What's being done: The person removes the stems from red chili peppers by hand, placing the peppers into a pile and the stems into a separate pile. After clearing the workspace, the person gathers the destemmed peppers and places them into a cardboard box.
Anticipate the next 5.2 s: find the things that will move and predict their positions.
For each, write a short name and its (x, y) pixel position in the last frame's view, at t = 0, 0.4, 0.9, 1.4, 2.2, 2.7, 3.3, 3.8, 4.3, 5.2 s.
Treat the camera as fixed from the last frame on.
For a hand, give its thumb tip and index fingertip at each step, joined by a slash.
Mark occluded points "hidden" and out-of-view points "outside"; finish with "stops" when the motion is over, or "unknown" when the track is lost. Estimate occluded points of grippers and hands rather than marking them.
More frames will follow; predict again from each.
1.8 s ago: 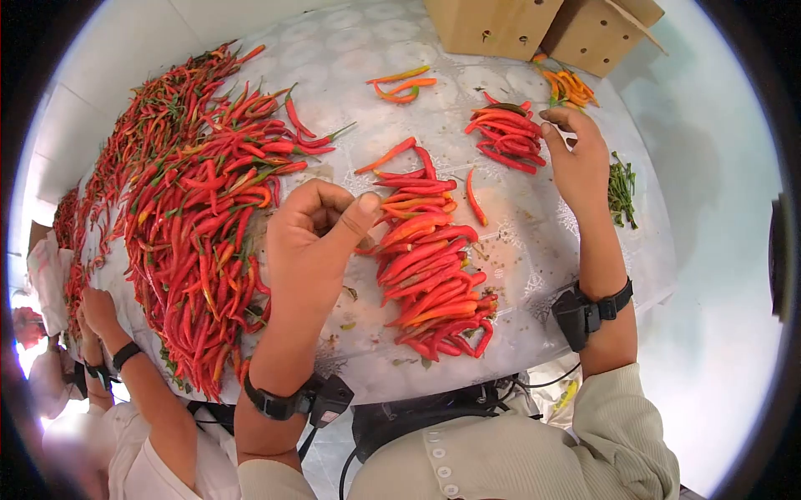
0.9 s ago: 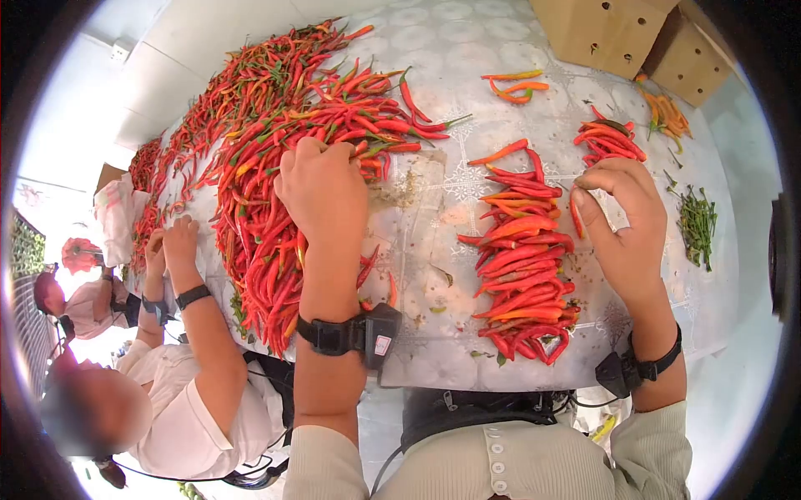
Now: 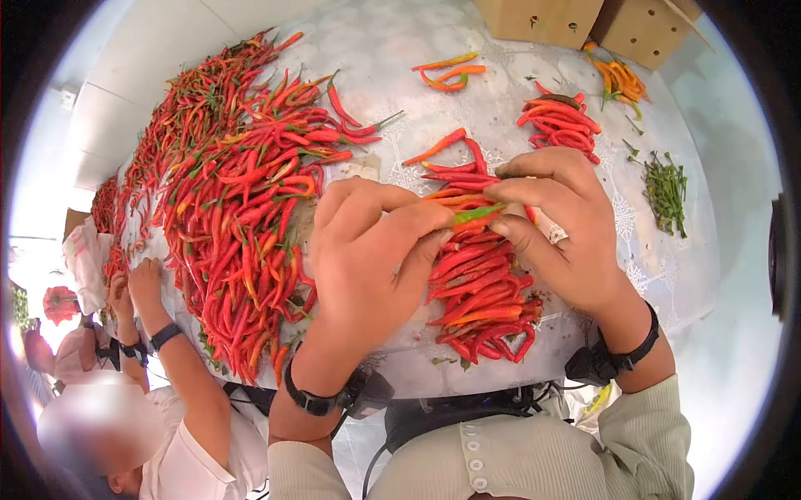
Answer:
orange chili with green shoulder: (473, 216) (467, 219) (458, 240) (466, 250) (477, 204) (479, 197) (448, 177) (453, 181) (465, 192) (454, 195)
green chili stem: (503, 205) (504, 216) (479, 236) (482, 249) (522, 193) (528, 191) (596, 124) hidden hidden hidden
left hand: (432, 231)/(435, 216) (451, 242)/(439, 208) (460, 247)/(454, 225) (468, 259)/(464, 235) (434, 221)/(436, 204) (428, 222)/(421, 195) (407, 204)/(395, 175) (411, 203)/(394, 170) (419, 208)/(413, 179) (308, 181)/(299, 167)
right hand: (503, 224)/(503, 192) (505, 224)/(503, 207) (491, 241)/(495, 225) (495, 251)/(498, 237) (521, 200)/(513, 184) (532, 191)/(520, 178) (609, 125)/(588, 121) (684, 132)/(688, 137) (584, 141)/(581, 121) (503, 192)/(505, 178)

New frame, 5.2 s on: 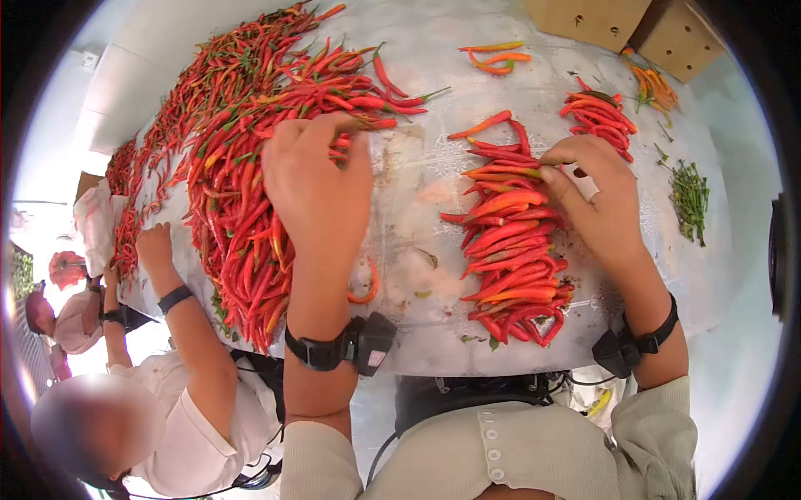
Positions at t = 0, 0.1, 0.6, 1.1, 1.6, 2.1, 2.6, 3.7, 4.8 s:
curved orange-red chili: hidden hidden (355, 145) (364, 115) (509, 172) (506, 210) (504, 218) (487, 170) (521, 168)
green chili stem: hidden hidden hidden hidden (552, 183) (539, 204) (540, 221) hidden hidden
left hand: (357, 140)/(349, 125) (322, 139)/(314, 127) (340, 160)/(350, 139) (345, 114)/(339, 100) (479, 178)/(475, 147) (522, 219)/(516, 189) (527, 231)/(521, 205) (482, 176)/(471, 153) (500, 190)/(480, 157)
right hand: (550, 173)/(552, 160) (555, 170)/(558, 159) (559, 175)/(562, 167) (554, 177)/(561, 164) (546, 211)/(551, 183) (543, 212)/(553, 198) (544, 228)/(553, 212) (698, 134)/(706, 124) (550, 188)/(552, 168)

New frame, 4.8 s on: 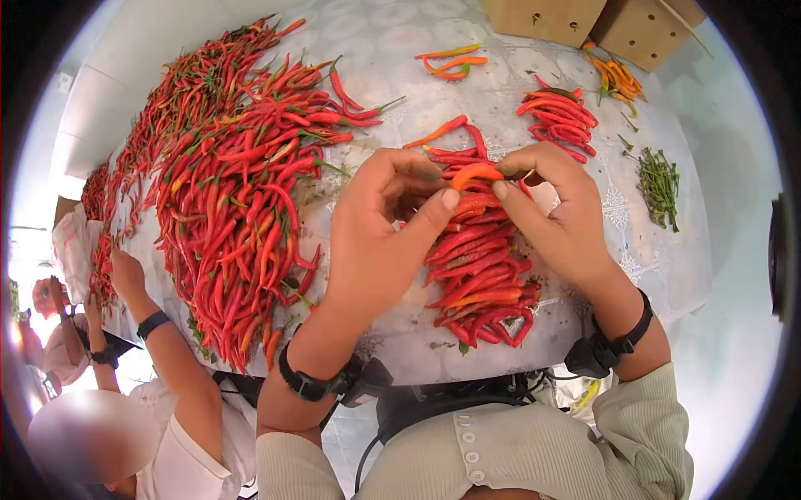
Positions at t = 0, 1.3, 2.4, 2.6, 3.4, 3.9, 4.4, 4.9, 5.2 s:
thick red chili: hidden hidden (460, 221) (459, 220) (472, 229) (457, 213) (454, 212) (481, 186) (527, 118)
green chili stem: hidden hidden (491, 210) (487, 212) (513, 220) (670, 137) hidden hidden hidden
left hand: (451, 196)/(430, 166) (298, 174)/(289, 155) (473, 225)/(473, 196) (470, 227)/(467, 199) (479, 244)/(473, 212) (466, 230)/(446, 189) (464, 224)/(451, 190) (458, 218)/(437, 172) (419, 189)/(397, 155)
right hand: (505, 189)/(505, 169) (509, 182)/(511, 171) (496, 218)/(502, 201) (500, 220)/(504, 201) (512, 235)/(512, 219) (673, 137)/(675, 136) (525, 191)/(522, 157) (511, 188)/(507, 165) (561, 128)/(556, 113)

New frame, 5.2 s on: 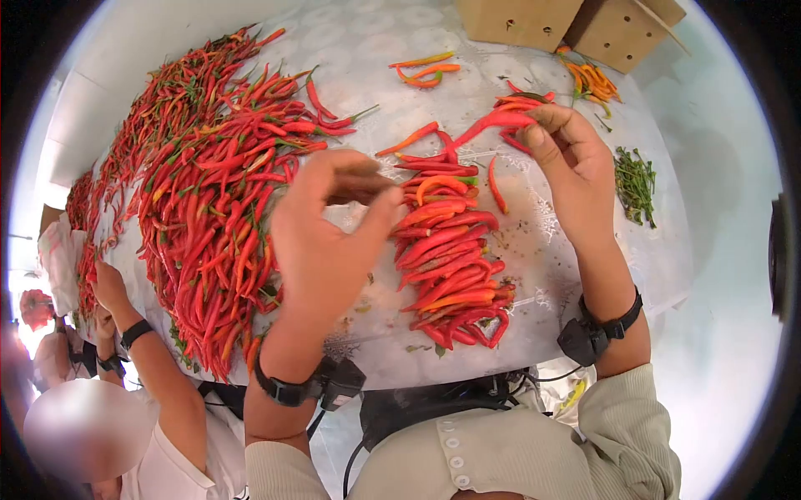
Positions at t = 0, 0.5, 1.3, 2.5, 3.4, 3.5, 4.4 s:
thick red chili: (493, 121) (538, 93) (529, 99) stops
slender curved red chili: (290, 208) (290, 208) (290, 208) (328, 156) (436, 204) (447, 202) (445, 158)
left hand: (388, 194)/(366, 162) (290, 192)/(275, 188) (270, 180)/(260, 184) (317, 169)/(321, 168) (434, 220)/(421, 182) (431, 217)/(420, 184) (377, 177)/(368, 162)
right hand: (528, 130)/(524, 116) (568, 105)/(572, 107) (572, 105)/(573, 98) (522, 142)/(522, 128) (473, 213)/(471, 188) (475, 213)/(475, 186) (488, 170)/(493, 155)

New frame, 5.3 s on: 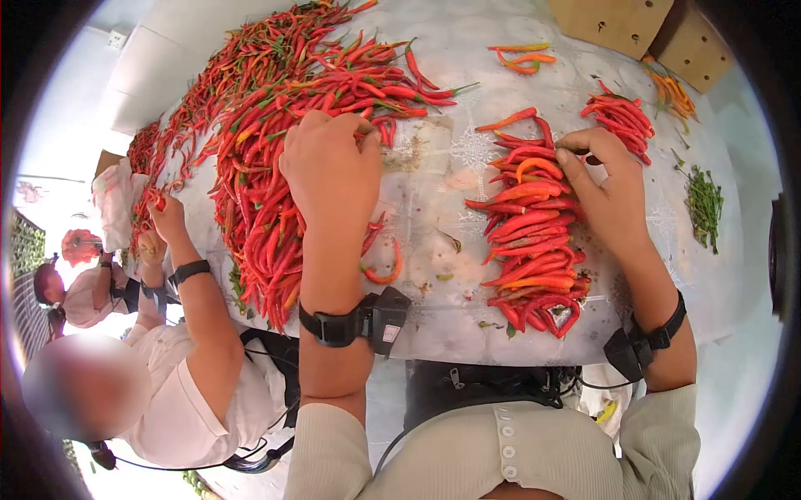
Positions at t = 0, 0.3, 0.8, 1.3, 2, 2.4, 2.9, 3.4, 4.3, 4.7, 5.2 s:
small orange-red chili: hidden hidden hidden hidden (509, 119) (559, 182) (550, 169) (539, 168) (529, 159) (536, 162) (533, 167)
left hand: (369, 139)/(361, 130) (365, 138)/(356, 126) (390, 140)/(370, 135) (384, 143)/(373, 139) (481, 144)/(470, 125) (534, 193)/(528, 167) (530, 187)/(523, 153) (517, 180)/(508, 155) (510, 172)/(495, 153) stops
right hand: (566, 156)/(566, 147) (582, 149)/(583, 141) (574, 169)/(576, 157) (586, 175)/(590, 160) (581, 174)/(588, 153) (562, 190)/(565, 163) (576, 181)/(585, 165) (692, 76)/(700, 54) unknown

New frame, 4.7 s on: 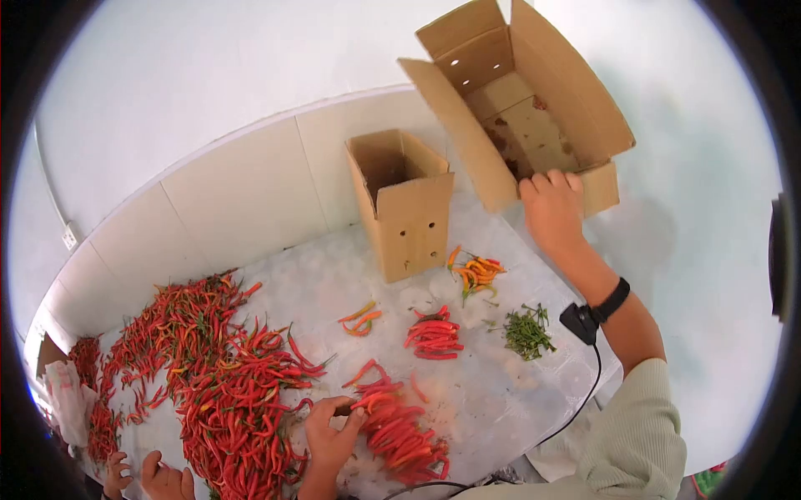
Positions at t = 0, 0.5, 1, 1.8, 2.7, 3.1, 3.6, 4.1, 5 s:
open cardboard box: (519, 112) (502, 138) (573, 136) (614, 350) (622, 415) (618, 416) (607, 395) (436, 399) (91, 427)
dark red chili scrap: (539, 102) (539, 102) hidden hidden hidden hidden (641, 493) (676, 363) hidden
left hand: (360, 412)/(351, 403) (359, 413)/(350, 403) (358, 413)/(347, 401) (596, 444)/(592, 429) outside/(591, 494) outside/(591, 488) (585, 484)/(583, 474) outside/(397, 482) unknown
right hand: (532, 197)/(529, 195) (546, 268)/(549, 262) (597, 228)/(608, 213) (631, 465)/(638, 440) (591, 348)/(596, 334) (587, 353)/(590, 342) (647, 409)/(648, 402) (678, 313)/(676, 307) (529, 326)/(532, 323)

